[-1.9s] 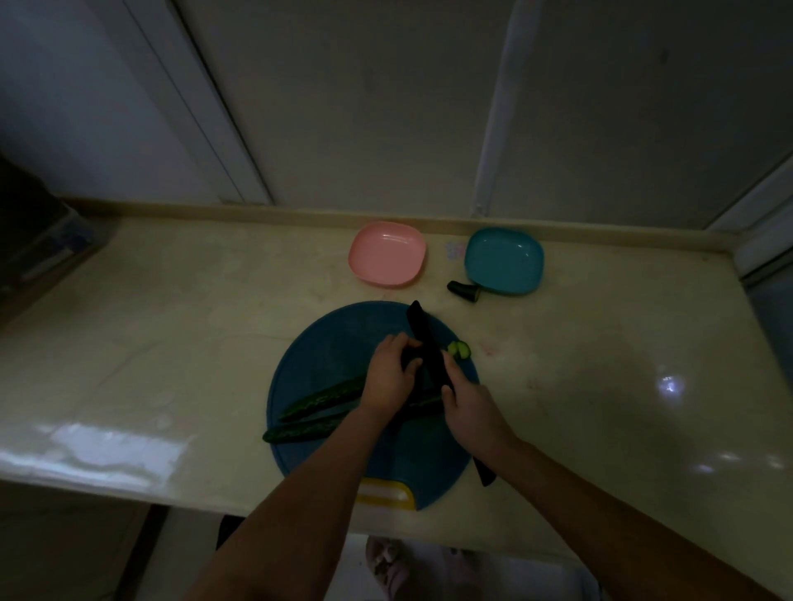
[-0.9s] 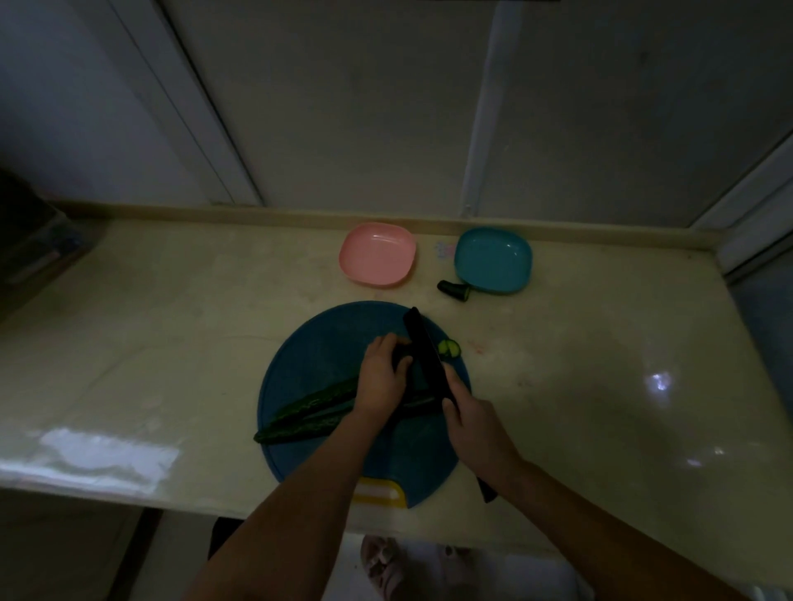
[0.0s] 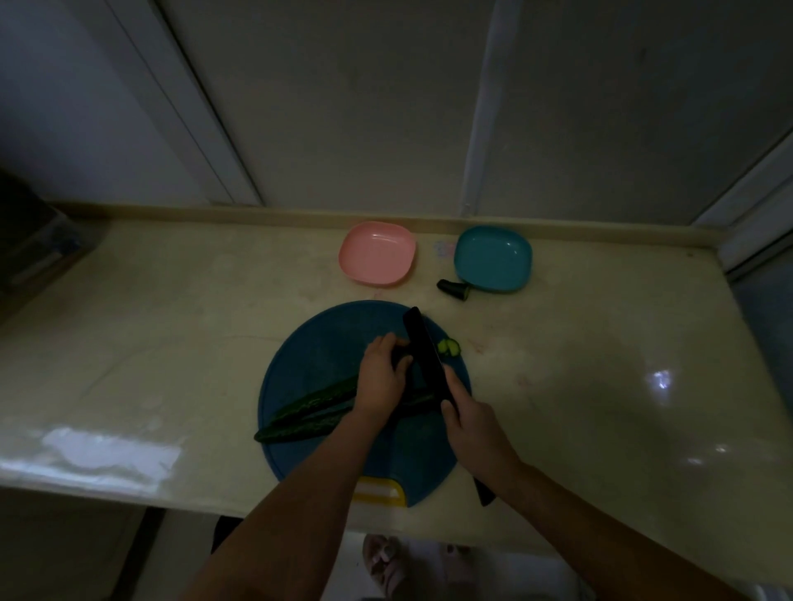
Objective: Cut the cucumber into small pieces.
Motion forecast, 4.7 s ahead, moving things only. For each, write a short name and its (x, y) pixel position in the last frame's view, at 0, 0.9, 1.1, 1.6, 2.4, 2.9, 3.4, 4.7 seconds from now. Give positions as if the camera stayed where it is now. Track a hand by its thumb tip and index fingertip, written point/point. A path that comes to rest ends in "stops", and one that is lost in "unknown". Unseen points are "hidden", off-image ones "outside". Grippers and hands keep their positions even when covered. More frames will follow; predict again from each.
black kitchen knife: (426, 359) (425, 354) (423, 350) (425, 353) (415, 346) (421, 356) stops
left hand: (407, 356)/(407, 349) (404, 353)/(407, 339) (403, 353)/(406, 338) (404, 353)/(405, 340) (403, 352)/(405, 340) (401, 353)/(402, 340) (401, 353)/(401, 342) (393, 338)/(394, 324)
right hand: (441, 399)/(444, 356) (441, 394)/(444, 353) (438, 388)/(441, 347) (440, 393)/(443, 351) (428, 382)/(432, 342) (433, 393)/(436, 353) stops

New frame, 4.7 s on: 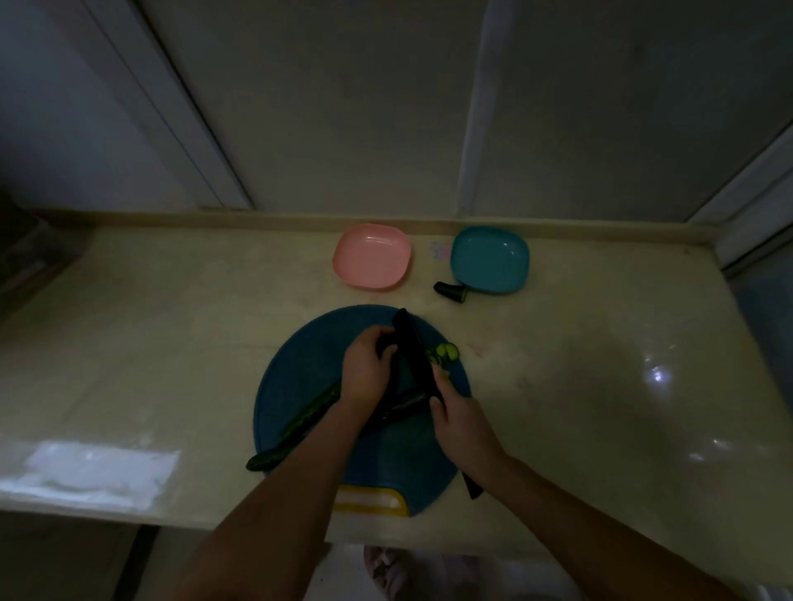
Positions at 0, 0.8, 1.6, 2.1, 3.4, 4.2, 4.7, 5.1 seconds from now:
black kitchen knife: (416, 358) (407, 339) (406, 345) (404, 338) (404, 334) (391, 333) stops
left hand: (390, 343)/(391, 329) (390, 346)/(390, 335) (385, 346)/(388, 332) (386, 346)/(385, 336) (388, 348)/(386, 340) (386, 348)/(385, 338) (386, 351)/(383, 343) (385, 351)/(381, 345)
right hand: (430, 397)/(432, 355) (421, 376)/(420, 335) (422, 378)/(420, 340) (421, 370)/(419, 333) (425, 363)/(418, 326) (411, 359)/(401, 323) (420, 367)/(415, 329) (418, 363)/(410, 325)

